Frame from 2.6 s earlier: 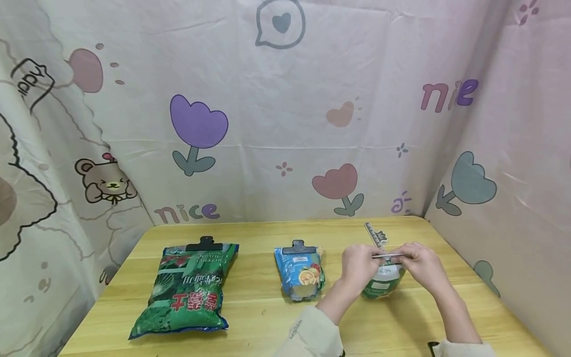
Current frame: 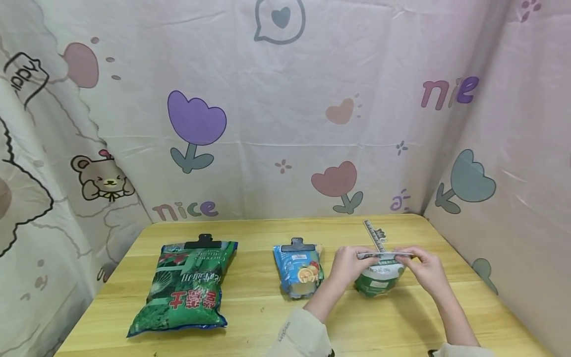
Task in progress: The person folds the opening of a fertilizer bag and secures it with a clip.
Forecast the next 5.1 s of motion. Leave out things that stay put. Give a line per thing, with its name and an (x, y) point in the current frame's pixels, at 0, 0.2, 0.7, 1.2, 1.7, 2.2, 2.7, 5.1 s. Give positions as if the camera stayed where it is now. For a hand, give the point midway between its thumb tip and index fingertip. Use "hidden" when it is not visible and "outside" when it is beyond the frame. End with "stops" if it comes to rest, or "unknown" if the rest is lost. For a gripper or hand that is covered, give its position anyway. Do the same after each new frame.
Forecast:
white piano-key clip: (376, 236) (376, 236) (376, 236) (376, 236) (376, 236) (376, 235) (377, 238) (425, 224)
right hand: (394, 258) (394, 257) (394, 257) (405, 243) (398, 239) (383, 240) (383, 243) (433, 222)

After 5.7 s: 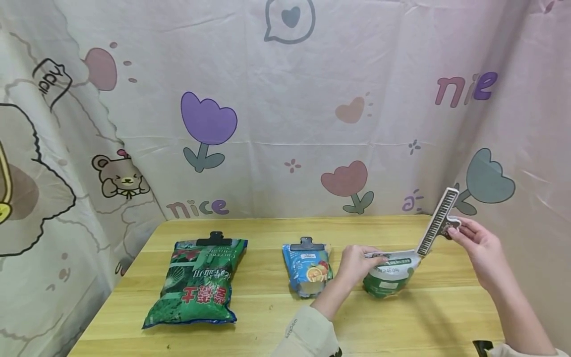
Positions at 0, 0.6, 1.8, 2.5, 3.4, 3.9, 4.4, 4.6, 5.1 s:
white piano-key clip: (440, 223) (426, 226) (391, 247) (389, 250) (390, 252) (396, 250) stops
right hand: (449, 227) (439, 228) (395, 247) (399, 251) (394, 251) (406, 251) (416, 253) (415, 252) (408, 257)

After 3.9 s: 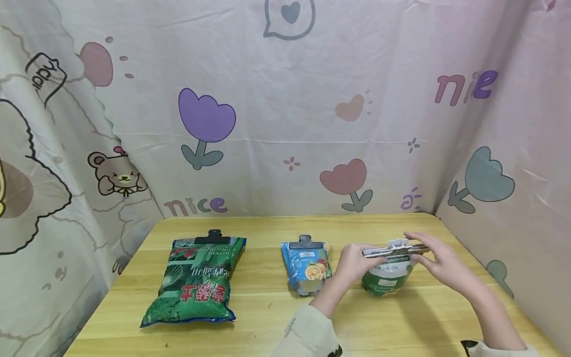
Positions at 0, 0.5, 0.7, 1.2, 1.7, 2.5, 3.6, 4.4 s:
small green and white pouch: (388, 273) (389, 272) (389, 272) (389, 273) (391, 270) (386, 263) (382, 262) hidden
white piano-key clip: (396, 249) (396, 249) (396, 249) (396, 250) (398, 250) (390, 232) (374, 236) hidden
left hand: (382, 259) (382, 259) (382, 259) (383, 256) (376, 272) (370, 262) (371, 265) unknown
right hand: (405, 249) (415, 251) (414, 251) (407, 255) (399, 270) (394, 263) (395, 265) unknown

